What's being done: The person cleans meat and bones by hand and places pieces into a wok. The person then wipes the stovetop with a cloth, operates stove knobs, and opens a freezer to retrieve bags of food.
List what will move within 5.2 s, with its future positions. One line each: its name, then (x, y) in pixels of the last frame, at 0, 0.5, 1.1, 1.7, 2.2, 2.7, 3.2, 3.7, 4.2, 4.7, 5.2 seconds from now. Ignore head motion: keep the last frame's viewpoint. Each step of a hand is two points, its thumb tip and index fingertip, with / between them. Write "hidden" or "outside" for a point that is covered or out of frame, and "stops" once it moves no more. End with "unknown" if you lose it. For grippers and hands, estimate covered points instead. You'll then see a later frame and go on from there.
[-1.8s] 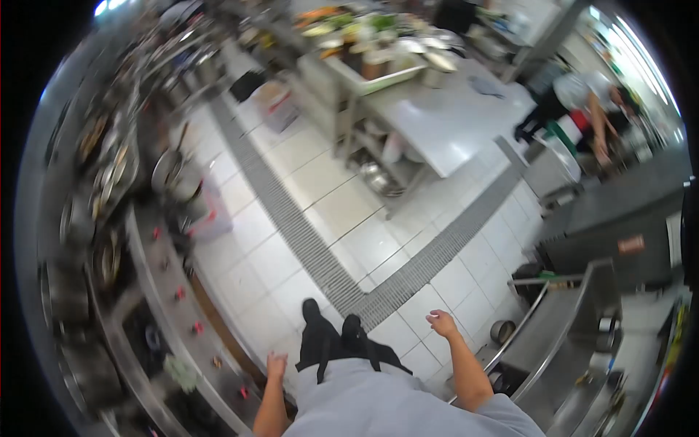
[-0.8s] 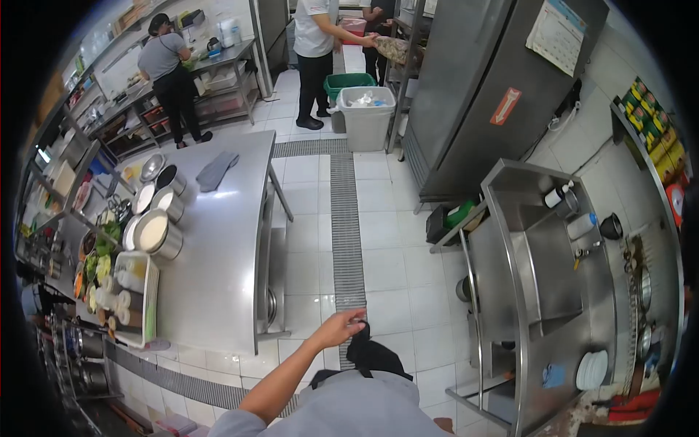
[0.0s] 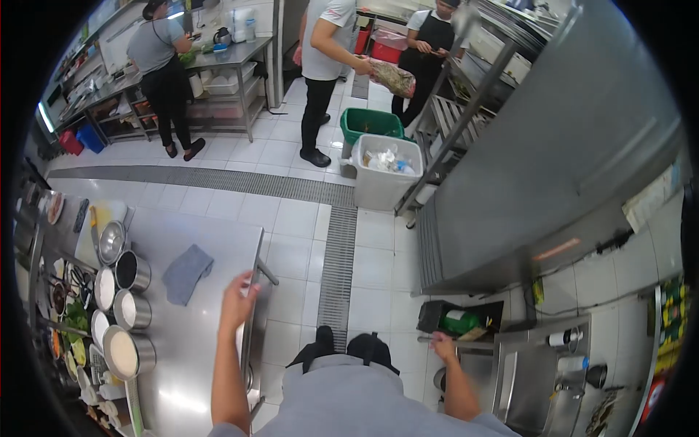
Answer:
clear bag of pale meat: hidden (53, 207) (53, 207) (53, 207) (53, 207) (53, 207) (53, 207) (55, 224) (35, 211) (52, 153) (69, 119)
left hand: (255, 289)/(248, 275) (195, 259)/(186, 261) (191, 241)/(182, 251) (155, 130)/(148, 130) (126, 161)/(122, 165) (100, 142)/(99, 143) (57, 194)/(55, 203) (49, 232)/(49, 236) (29, 213)/(30, 216) (51, 155)/(50, 157) (65, 120)/(65, 120)
right hand: (431, 343)/(431, 335) (428, 294)/(428, 296) (284, 116)/(281, 115) (285, 148)/(288, 149) (171, 121)/(172, 124) (176, 131)/(177, 134) (150, 128)/(151, 129) (136, 121)/(139, 119) (114, 124)/(115, 124) (64, 148)/(64, 152) (70, 122)/(70, 124)

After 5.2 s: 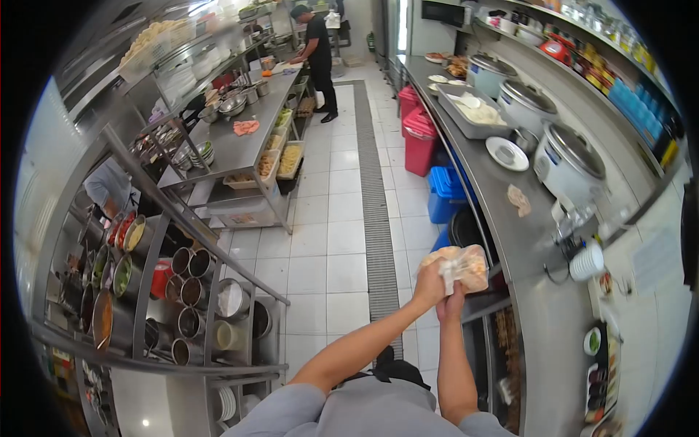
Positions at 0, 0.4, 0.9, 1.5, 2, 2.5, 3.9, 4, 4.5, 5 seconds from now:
clear bag of pale meat: (460, 269) (382, 156) (317, 154) (317, 107) (368, 53) (390, 61) (376, 43) (376, 43) (371, 37) (364, 33)
gray metal freezer door: hidden hidden hidden hidden hidden (381, 39) (381, 39) (381, 39) (381, 31) (376, 25)
left hand: (451, 272)/(447, 264) (382, 147)/(379, 144) (309, 149)/(308, 148) (311, 104)/(310, 105) (370, 54)/(372, 51) (363, 46)/(365, 44) (349, 26)/(349, 27) (354, 23)/(354, 24) (373, 9)/(373, 9) (362, 9)/(363, 10)
right hand: (451, 277)/(447, 267) (386, 161)/(379, 161) (437, 190)/(441, 193) (386, 101)/(387, 101) (368, 57)/(370, 52) (392, 59)/(392, 58) (378, 40)/(380, 42) (378, 41)/(379, 42) (373, 36)/(374, 37) (366, 32)/(368, 33)

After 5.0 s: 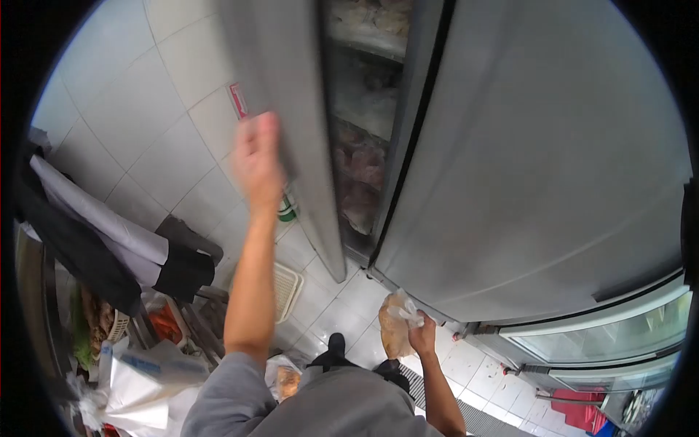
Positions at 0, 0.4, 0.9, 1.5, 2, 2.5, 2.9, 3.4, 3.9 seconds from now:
clear bag of pale meat: (396, 324) (375, 293) (367, 283) (334, 287) (333, 225) (384, 151) (390, 153) (380, 151) (368, 156)
gray metal freezer door: (293, 131) (205, 174) (218, 202) (222, 226) (222, 226) (222, 226) (222, 226) (222, 226) (191, 164)
left hand: (260, 120)/(266, 121) (122, 210)/(126, 198) (161, 230)/(148, 234) (291, 302)/(282, 301) (335, 234)/(333, 231) (374, 163)/(370, 158) (283, 274)/(282, 271) (207, 267)/(203, 272) (208, 252)/(209, 261)
right hand: (406, 318)/(412, 312) (384, 283)/(389, 280) (375, 268)/(376, 271) (347, 276)/(344, 277) (339, 216)/(345, 215) (381, 135)/(396, 137) (380, 136)/(395, 140) (372, 139)/(390, 142) (341, 221)/(353, 198)

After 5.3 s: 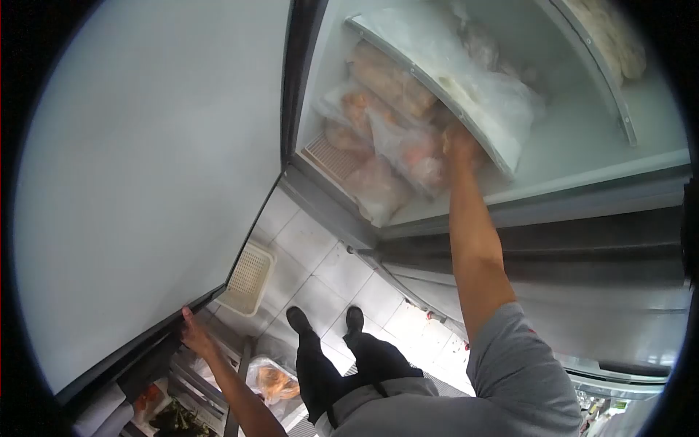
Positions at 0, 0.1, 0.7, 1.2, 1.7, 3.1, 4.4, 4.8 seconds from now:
clear bag of pale meat: (458, 142) (456, 142) (455, 138) (460, 142) (460, 169) hidden hidden hidden
gray metal freezer door: (153, 180) (150, 183) (154, 178) (151, 174) (157, 165) (515, 432) hidden hidden
left hand: (185, 309)/(190, 316) (183, 307)/(187, 314) (179, 306)/(186, 317) (183, 305)/(186, 311) (201, 312)/(187, 309) outside outside outside
right hand: (447, 127)/(460, 119) (448, 128)/(460, 123) (447, 122)/(460, 116) (458, 117)/(470, 120) (403, 182)/(419, 166) outside outside outside

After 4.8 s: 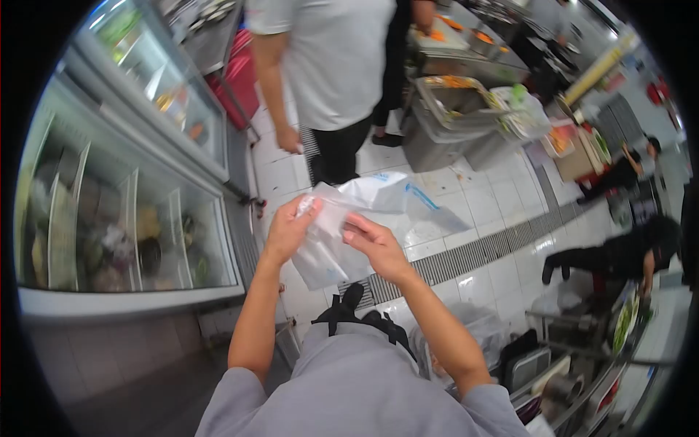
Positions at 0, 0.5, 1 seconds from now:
empty clear plastic bag with blue print: (347, 224) (264, 249) (278, 130)
left hand: (321, 206)/(324, 203) (223, 238)/(234, 245) (279, 97)/(282, 100)
right hand: (348, 238)/(341, 215) (288, 234)/(279, 201) (294, 122)/(291, 110)

